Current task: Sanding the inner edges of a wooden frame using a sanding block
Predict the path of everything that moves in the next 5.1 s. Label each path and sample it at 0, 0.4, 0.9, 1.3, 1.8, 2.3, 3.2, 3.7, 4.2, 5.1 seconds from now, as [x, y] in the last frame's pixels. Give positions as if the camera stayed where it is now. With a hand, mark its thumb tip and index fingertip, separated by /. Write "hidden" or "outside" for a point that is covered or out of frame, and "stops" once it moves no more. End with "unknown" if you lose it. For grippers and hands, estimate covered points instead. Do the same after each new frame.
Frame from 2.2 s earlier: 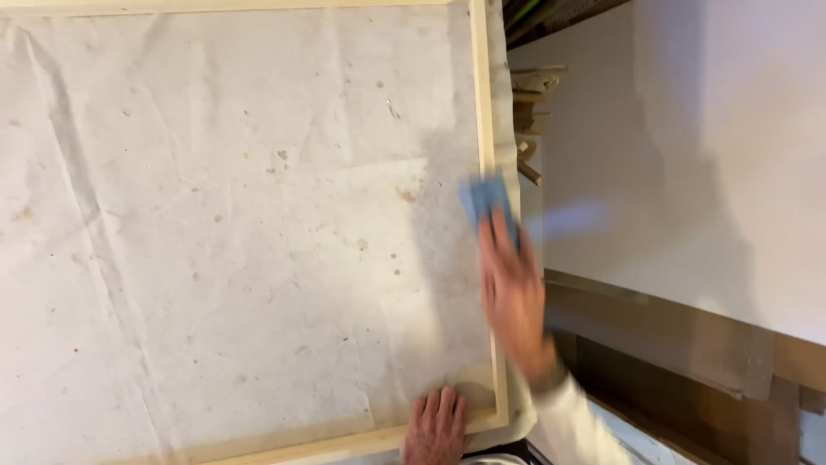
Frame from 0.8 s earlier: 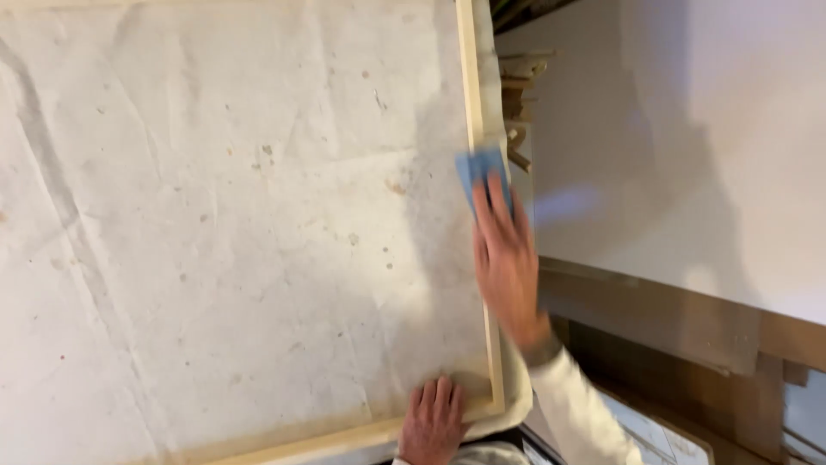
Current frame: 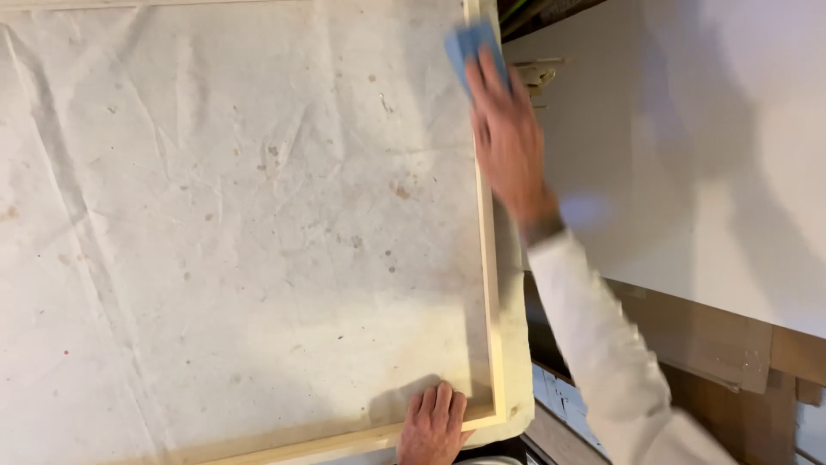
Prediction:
blue sanding block: [478, 61] [486, 222] [487, 253] [486, 185] [483, 146] [479, 42] [484, 129] [485, 134] [489, 169] [493, 235]
right hand: [488, 121]/[473, 69] [494, 258]/[480, 217] [492, 281]/[478, 245] [498, 222]/[480, 179] [489, 190]/[476, 144] [467, 103]/[471, 55] [486, 183]/[479, 130] [506, 185]/[484, 140] [500, 210]/[482, 173] [508, 270]/[487, 238]

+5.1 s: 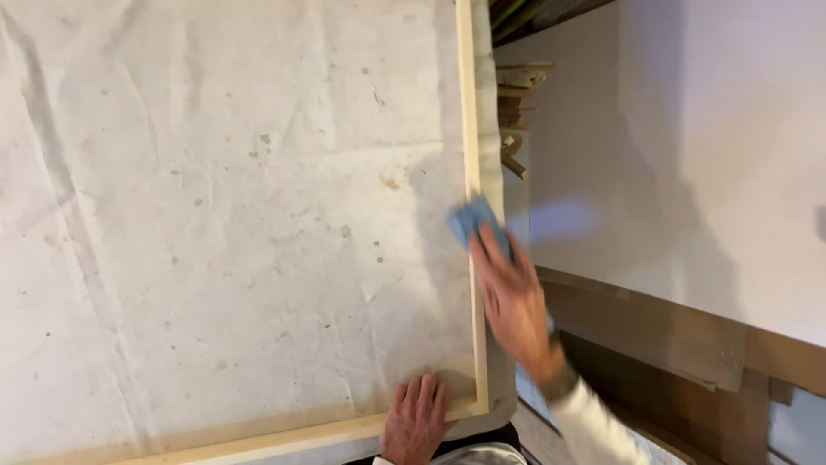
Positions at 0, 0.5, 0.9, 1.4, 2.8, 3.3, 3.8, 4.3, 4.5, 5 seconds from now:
blue sanding block: [480, 230] [474, 196] [469, 50] [467, 84] [587, 305] [591, 328] [491, 185] [476, 22] [474, 164] [480, 88]
left hand: [453, 426]/[441, 397] [454, 427]/[439, 396] [454, 429]/[441, 394] [454, 429]/[444, 392] [470, 334]/[474, 320] [464, 136]/[484, 70] [445, 1]/outside outside [428, 1]/outside [429, 22]/outside
right hand: [494, 265]/[474, 232] [494, 237]/[472, 194] [487, 113]/[465, 68] [483, 112]/[464, 73] [583, 338]/[591, 300] [583, 356]/[594, 321] [477, 214]/[486, 186] [470, 88]/[468, 42] [461, 183]/[466, 146] [468, 134]/[470, 92]

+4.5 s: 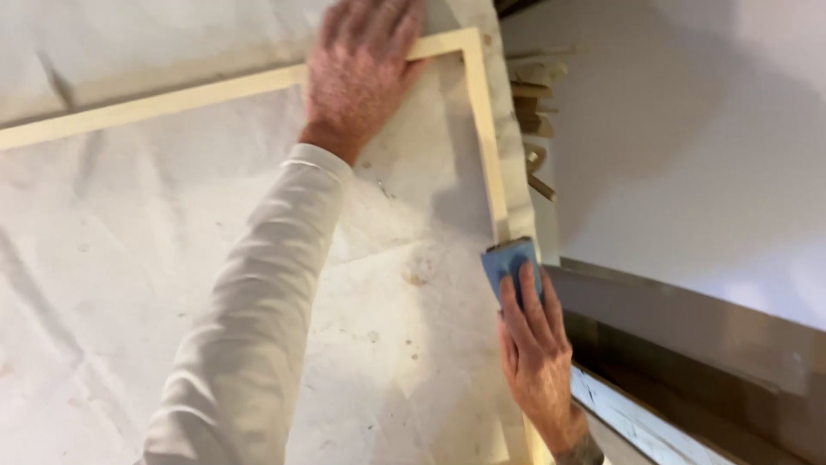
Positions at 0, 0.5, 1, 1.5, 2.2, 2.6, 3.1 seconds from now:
blue sanding block: [514, 279] [511, 184] [499, 102] [499, 182] [499, 166] [514, 289] [512, 263]
left hand: [425, 55]/outside [430, 75]/[430, 10] unknown
right hand: [500, 298]/[502, 261] [501, 236]/[500, 196] [490, 171]/[489, 124] [494, 230]/[492, 185] [499, 209]/[494, 162] [501, 328]/[506, 293] [504, 299]/[502, 256]

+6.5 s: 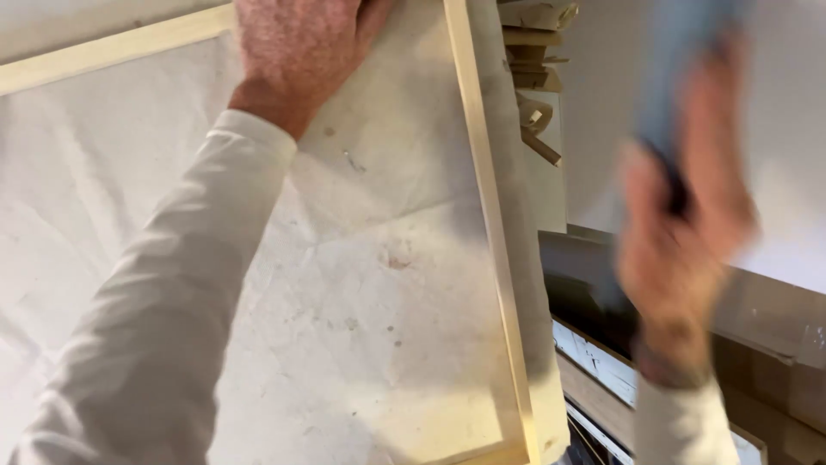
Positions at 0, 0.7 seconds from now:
left hand: [371, 6]/outside [405, 100]/[445, 45]

